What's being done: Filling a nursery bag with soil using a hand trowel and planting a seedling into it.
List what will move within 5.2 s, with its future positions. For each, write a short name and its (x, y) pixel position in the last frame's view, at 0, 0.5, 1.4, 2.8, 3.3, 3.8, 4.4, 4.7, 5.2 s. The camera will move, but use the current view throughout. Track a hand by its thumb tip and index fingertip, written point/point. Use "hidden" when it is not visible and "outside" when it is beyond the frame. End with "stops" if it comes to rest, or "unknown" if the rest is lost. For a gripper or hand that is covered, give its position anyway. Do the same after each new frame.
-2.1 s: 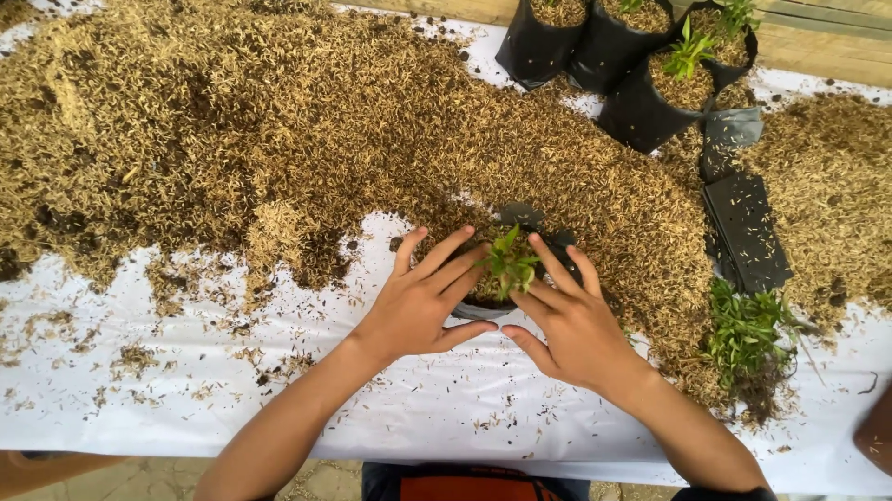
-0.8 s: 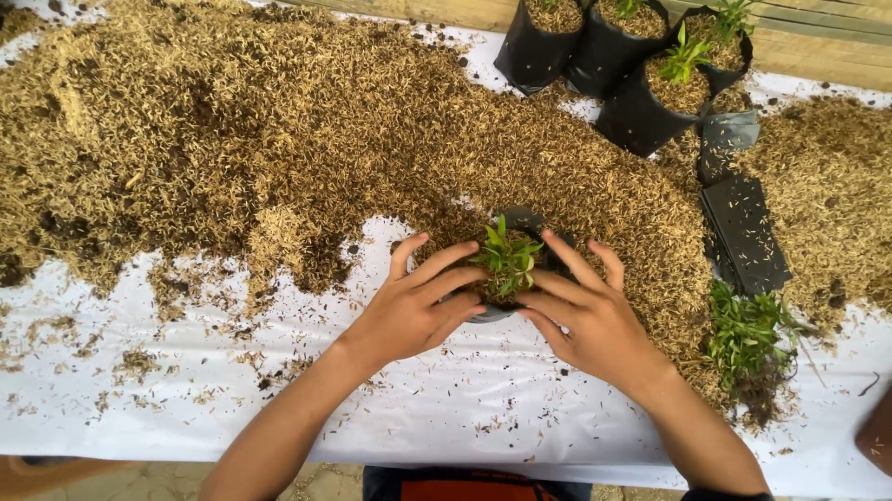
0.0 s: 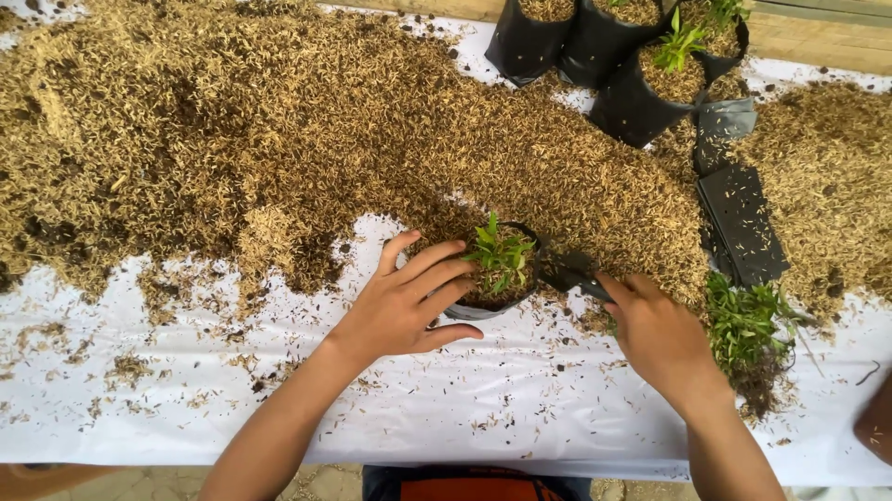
dark metal hand trowel: (563, 273) (490, 212) (581, 222) (502, 199) (541, 230) (541, 245) (526, 241) stops
left hand: (489, 336)/(469, 291) (489, 340)/(478, 298) (498, 335)/(482, 261) (468, 290)/(458, 259) (485, 311)/(463, 227) (478, 324)/(465, 293) (487, 323)/(472, 245) (489, 330)/(473, 258) (482, 320)/(465, 277)
right hand: (613, 308)/(604, 287) (545, 252)/(516, 215) (619, 258)/(620, 233) (555, 215)/(546, 193) (606, 263)/(595, 238) (576, 289)/(578, 267) (487, 309)/(496, 234) (491, 334)/(504, 276) (493, 297)/(504, 238)

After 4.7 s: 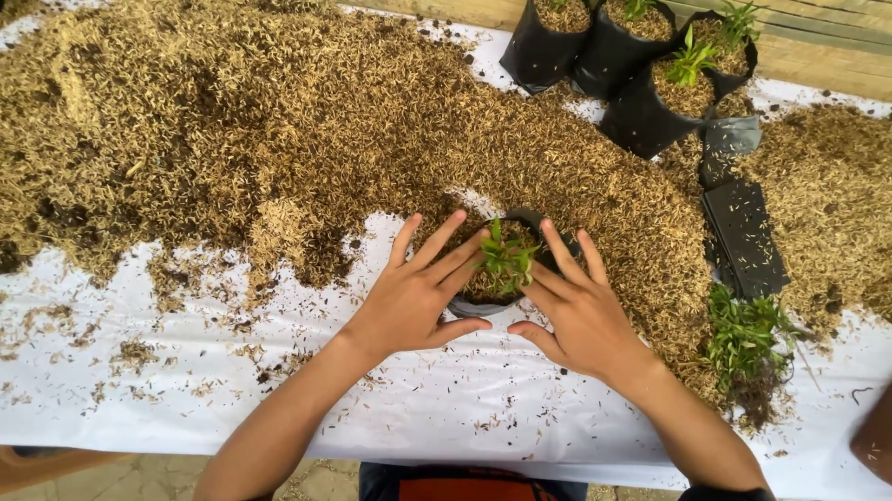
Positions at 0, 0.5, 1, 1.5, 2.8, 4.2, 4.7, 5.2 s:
dark metal hand trowel: (549, 237) (549, 237) (549, 237) (549, 237) (564, 227) (574, 137) (589, 137) (573, 124)
left hand: (498, 327)/(485, 256) (491, 317)/(476, 274) (497, 335)/(487, 295) (496, 329)/(485, 286) (488, 325)/(463, 232) (481, 325)/(468, 236) (481, 323)/(470, 236) (486, 320)/(475, 231)
right hand: (499, 331)/(512, 276) (503, 295)/(515, 238) (501, 354)/(499, 295) (516, 332)/(520, 286) (566, 295)/(587, 270) (581, 194)/(571, 172) (611, 190)/(602, 166) (578, 175)/(569, 154)

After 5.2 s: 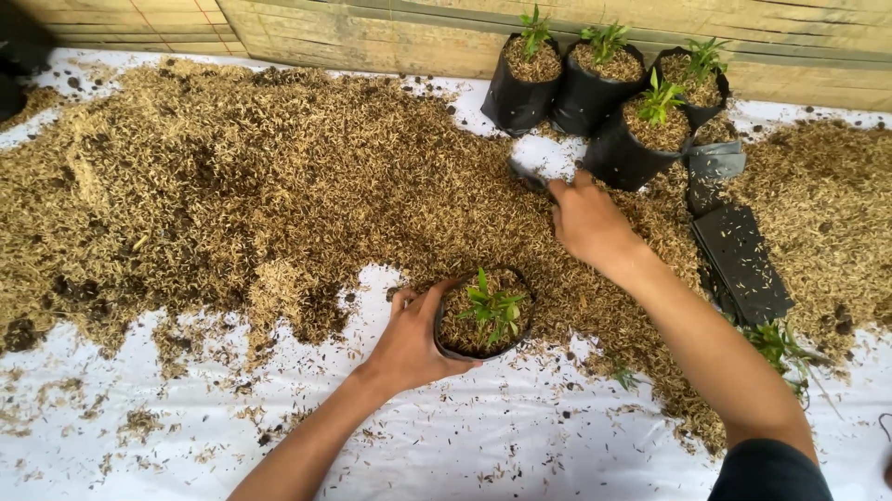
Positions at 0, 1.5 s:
black nursery bag with seedling: (482, 313) (583, 122)
dark metal hand trowel: (537, 181) (518, 342)
left hand: (479, 367)/(462, 279) (585, 164)/(548, 106)
right hand: (558, 218)/(549, 197) (549, 364)/(531, 348)

